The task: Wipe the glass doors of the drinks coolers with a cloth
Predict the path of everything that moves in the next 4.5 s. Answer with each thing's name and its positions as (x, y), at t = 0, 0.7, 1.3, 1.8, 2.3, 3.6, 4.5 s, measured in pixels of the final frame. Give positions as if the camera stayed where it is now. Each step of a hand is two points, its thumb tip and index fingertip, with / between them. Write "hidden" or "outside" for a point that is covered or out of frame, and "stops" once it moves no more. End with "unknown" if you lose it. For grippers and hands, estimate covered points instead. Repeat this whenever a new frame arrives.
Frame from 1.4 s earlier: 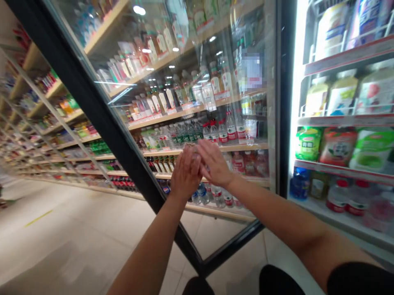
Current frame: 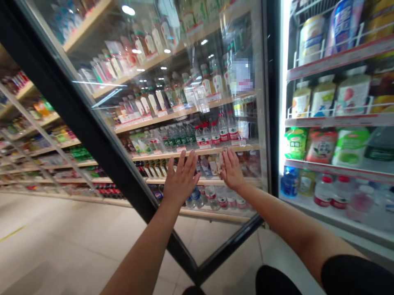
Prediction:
small pale cloth: (222, 165) (242, 126) (239, 134) (249, 140) (245, 146) (229, 141) (212, 164)
left hand: (199, 173)/(198, 155) (199, 174)/(198, 156) (201, 174)/(199, 156) (200, 173)/(199, 155) (200, 173)/(199, 155) (201, 174)/(199, 156) (191, 171)/(190, 154)
right hand: (223, 164)/(224, 149) (239, 138)/(244, 122) (238, 143)/(243, 127) (247, 145)/(253, 132) (244, 152)/(250, 138) (226, 150)/(231, 134) (215, 172)/(208, 159)

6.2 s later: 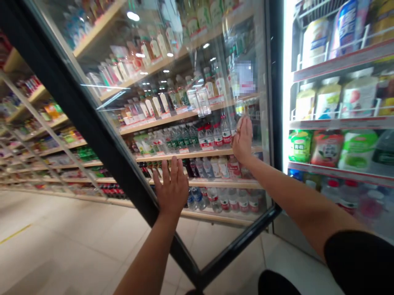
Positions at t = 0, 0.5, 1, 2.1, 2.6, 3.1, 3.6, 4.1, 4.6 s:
small pale cloth: (239, 127) (206, 146) (219, 156) (261, 164) (238, 165) (234, 159) (210, 172) (193, 180) (178, 169)
left hand: (184, 177)/(180, 161) (184, 177)/(181, 161) (185, 176)/(181, 161) (185, 177)/(181, 161) (185, 177)/(180, 161) (185, 178)/(181, 161) (185, 178)/(182, 161) (183, 179)/(178, 162) (182, 184)/(167, 169)
right hand: (236, 138)/(243, 121) (209, 157)/(209, 138) (219, 167)/(217, 151) (262, 161)/(268, 151) (237, 170)/(243, 155) (235, 163)/(239, 147) (214, 179)/(210, 164) (198, 186)/(188, 172) (184, 180)/(174, 166)

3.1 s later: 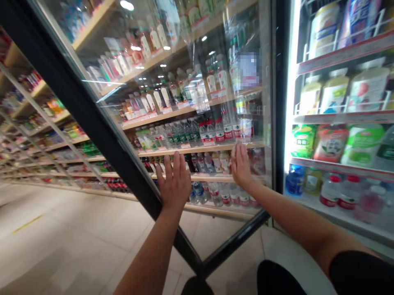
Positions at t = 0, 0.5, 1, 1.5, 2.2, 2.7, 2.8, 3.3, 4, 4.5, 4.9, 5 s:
small pale cloth: (235, 154) (212, 166) (195, 173) (179, 163) (242, 141) (259, 143) (262, 143) (247, 137) (214, 167) (206, 170) (195, 174) (201, 172)
left hand: (187, 172)/(183, 155) (186, 172)/(183, 155) (185, 172)/(180, 156) (184, 178)/(169, 162) unknown
right hand: (237, 157)/(240, 142) (215, 173)/(212, 158) (199, 180)/(190, 166) (186, 173)/(176, 160) (240, 153)/(243, 138) unknown

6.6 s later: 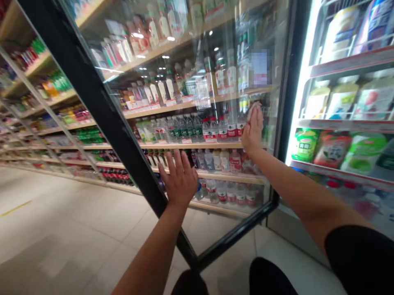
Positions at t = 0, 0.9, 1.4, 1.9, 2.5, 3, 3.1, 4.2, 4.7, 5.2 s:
small pale cloth: (252, 114) (219, 138) (196, 155) (223, 135) (265, 128) (254, 115) (241, 125) (158, 127) (162, 119) (160, 116)
left hand: (193, 168)/(184, 152) (194, 169)/(186, 152) (200, 174)/(183, 154) (195, 170)/(185, 153) (196, 169)/(187, 153) (196, 169)/(186, 154) (196, 169)/(186, 153) (181, 147)/(182, 128) (181, 142)/(186, 123) (182, 141)/(185, 121)
right hand: (247, 128)/(253, 110) (217, 152)/(211, 136) (199, 166)/(189, 154) (224, 147)/(220, 131) (262, 136)/(269, 122) (250, 125)/(258, 110) (240, 132)/(245, 114) (221, 154)/(218, 140) stops

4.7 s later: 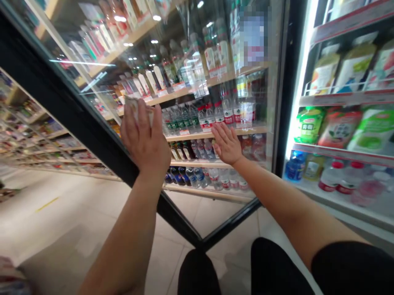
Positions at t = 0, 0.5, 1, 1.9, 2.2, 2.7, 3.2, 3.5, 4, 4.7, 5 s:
small pale cloth: (138, 113) (135, 110) (141, 110) (153, 103) (202, 145) (201, 147) (201, 149) (134, 86) (135, 86) (131, 89) (129, 90)
left hand: (166, 136)/(166, 115) (166, 135)/(165, 113) (169, 137)/(172, 115) (172, 130)/(179, 109) (195, 153)/(209, 140) (194, 154)/(209, 141) (192, 155)/(209, 145) (163, 121)/(169, 98) (164, 120)/(171, 95) unknown

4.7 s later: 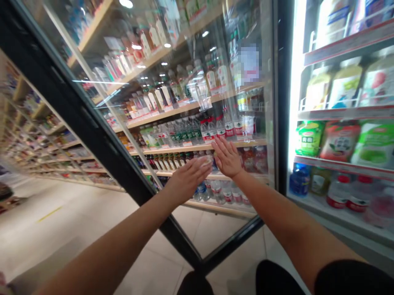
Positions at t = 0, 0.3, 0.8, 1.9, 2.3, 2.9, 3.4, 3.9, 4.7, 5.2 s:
small pale cloth: (141, 110) (140, 111) (198, 159) (219, 123) (245, 125) (255, 118) (260, 147) (251, 165) (237, 195) (221, 202)
right hand: (216, 157)/(210, 143) (216, 157)/(210, 143) (199, 164)/(197, 143) (223, 132)/(221, 113) (246, 130)/(250, 114) (253, 117)/(263, 109) (259, 145)/(266, 135) unknown

